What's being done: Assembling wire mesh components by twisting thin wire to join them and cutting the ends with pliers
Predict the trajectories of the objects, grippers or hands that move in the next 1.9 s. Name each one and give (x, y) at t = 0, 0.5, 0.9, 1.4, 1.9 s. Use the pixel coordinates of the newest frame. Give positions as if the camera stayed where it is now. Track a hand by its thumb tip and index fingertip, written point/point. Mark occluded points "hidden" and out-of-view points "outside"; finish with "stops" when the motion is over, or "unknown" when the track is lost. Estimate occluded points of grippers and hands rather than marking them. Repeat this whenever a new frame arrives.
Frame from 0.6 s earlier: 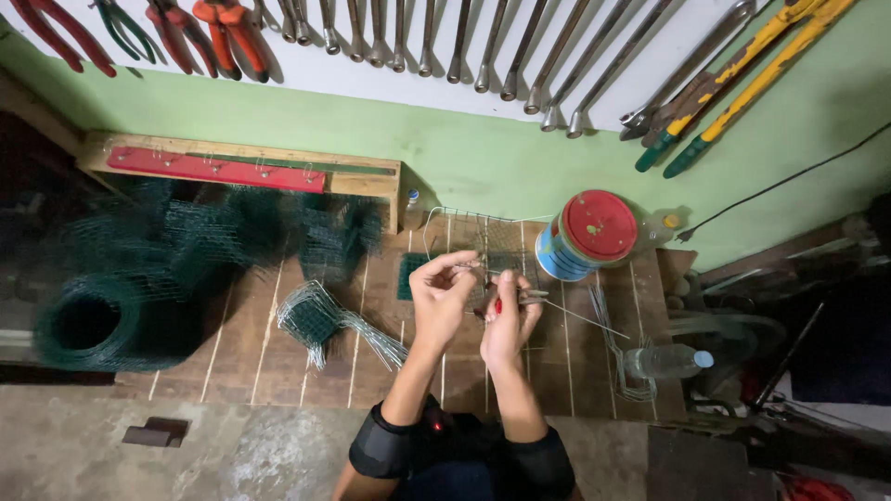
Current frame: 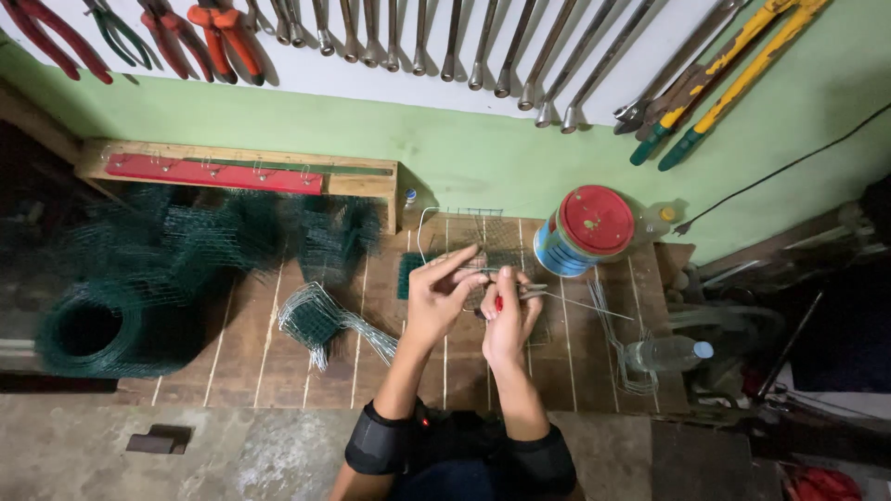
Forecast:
left hand: (482, 280)/(477, 247) (477, 274)/(472, 253) (489, 275)/(484, 244) (484, 267)/(484, 237) (468, 268)/(468, 242)

